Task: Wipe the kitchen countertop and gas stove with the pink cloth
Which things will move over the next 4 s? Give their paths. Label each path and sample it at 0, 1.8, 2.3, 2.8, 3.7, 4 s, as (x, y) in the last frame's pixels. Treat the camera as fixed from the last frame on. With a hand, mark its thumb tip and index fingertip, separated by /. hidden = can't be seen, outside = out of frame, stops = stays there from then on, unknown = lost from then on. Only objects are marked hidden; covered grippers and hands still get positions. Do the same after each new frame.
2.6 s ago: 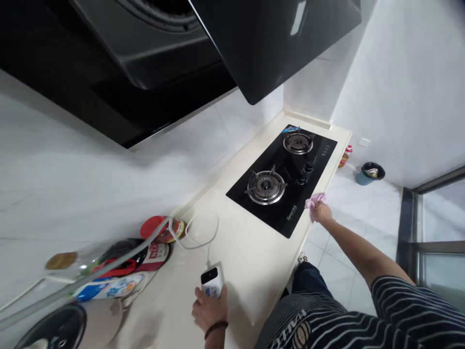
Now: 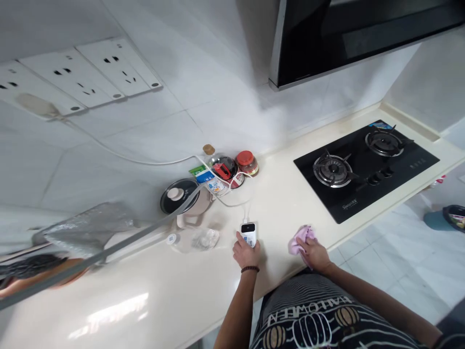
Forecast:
pink cloth: (301, 239) (314, 219) (288, 202) (287, 226) (270, 167) (281, 166)
white power bank with cable: (249, 235) (246, 244) stops
clear plastic bottle: (196, 239) (279, 231) (205, 241) (181, 244) (186, 245) (186, 245)
left hand: (254, 240)/(235, 232) (280, 238)/(272, 228) (220, 243)/(197, 237) (194, 239)/(170, 247) unknown
right hand: (302, 249)/(296, 239) (312, 225)/(309, 217) (285, 208)/(283, 201) (287, 235)/(284, 233) (270, 172)/(265, 166) (278, 172)/(277, 166)

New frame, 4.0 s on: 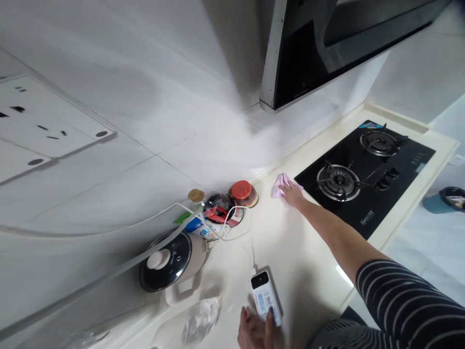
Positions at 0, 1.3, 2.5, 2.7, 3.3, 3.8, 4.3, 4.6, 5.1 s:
pink cloth: (283, 186) (278, 307) (300, 212) (274, 284) (326, 241) (343, 244) (321, 279) (370, 245) (337, 278)
white power bank with cable: (266, 297) outside (247, 344) (246, 335) (253, 318) (255, 306) (256, 302) stops
left hand: (265, 315)/(242, 308) outside outside/(234, 338) (261, 346)/(236, 329) (266, 326)/(243, 316) (267, 314)/(242, 305) (268, 310)/(242, 303) (269, 309)/(242, 304) (271, 306)/(240, 305)
right hand: (282, 194)/(279, 186) (286, 333)/(269, 327) (295, 220)/(293, 208) (276, 305)/(263, 298) (321, 254)/(316, 236) (341, 258)/(333, 240) (325, 303)/(311, 286) (378, 248)/(366, 242) (340, 289)/(330, 282)

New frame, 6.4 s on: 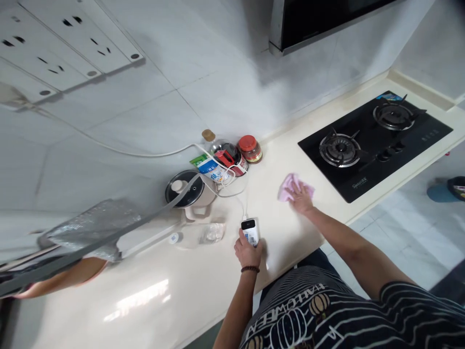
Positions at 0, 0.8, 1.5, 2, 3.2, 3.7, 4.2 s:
pink cloth: (294, 189) (262, 195) (326, 200) (257, 271) (280, 241) (245, 235) (265, 242)
white power bank with cable: (250, 233) (239, 249) (228, 267) (231, 257) (223, 282) (191, 309) (158, 336)
right hand: (289, 201)/(285, 191) (257, 208)/(253, 198) (317, 210)/(316, 199) (261, 287)/(247, 286) (281, 255)/(270, 243) (244, 246)/(236, 236) (261, 254)/(255, 241)

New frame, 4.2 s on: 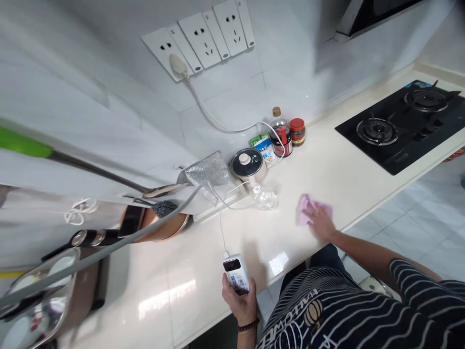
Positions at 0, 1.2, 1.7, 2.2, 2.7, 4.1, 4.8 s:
pink cloth: (312, 210) (301, 205) (305, 222) (340, 187) (305, 224) (346, 181) (347, 181)
white power bank with cable: (237, 274) (244, 271) (259, 239) (282, 249) (283, 242) (290, 220) (291, 220)
left hand: (249, 276)/(223, 274) (254, 276)/(232, 268) (267, 246)/(245, 233) (283, 258)/(270, 242) (285, 252)/(273, 235) (291, 229)/(279, 217) (295, 228)/(276, 219)
right hand: (309, 220)/(302, 210) (300, 214)/(293, 205) (305, 234)/(296, 223) (337, 195)/(332, 185) (306, 236)/(296, 224) (342, 189)/(337, 178) (343, 188)/(338, 179)

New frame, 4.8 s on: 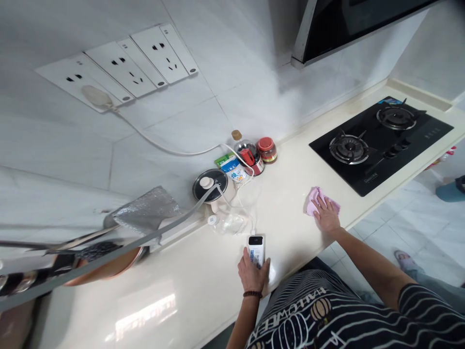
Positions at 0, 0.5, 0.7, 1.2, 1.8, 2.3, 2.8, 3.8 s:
pink cloth: (320, 203) (309, 227) (297, 214) (255, 197) (308, 176) (293, 164) (334, 184) (331, 200)
left hand: (264, 258)/(244, 248) (256, 261)/(241, 255) (240, 272)/(235, 265) (237, 278)/(230, 267) stops
right hand: (315, 211)/(312, 200) (307, 240)/(298, 229) (297, 225)/(288, 216) (253, 207)/(245, 200) (300, 182)/(300, 173) (287, 172)/(285, 164) (328, 191)/(327, 182) (322, 207)/(320, 196)

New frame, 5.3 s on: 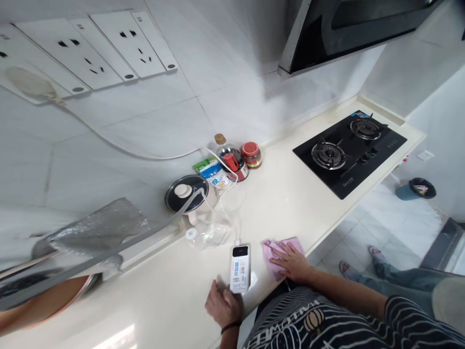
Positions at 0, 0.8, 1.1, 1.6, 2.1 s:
pink cloth: (281, 256) (271, 260) (301, 222) (312, 213) (273, 248)
white power bank with cable: (240, 269) (241, 267) (242, 262) (244, 267) (230, 294)
left hand: (223, 289)/(215, 281) (241, 276)/(221, 270) (250, 268)/(229, 260) (249, 274)/(235, 263) (240, 296)/(224, 284)
right hand: (282, 271)/(271, 257) (268, 275)/(258, 259) (296, 233)/(292, 219) (304, 218)/(305, 208) (269, 264)/(261, 249)

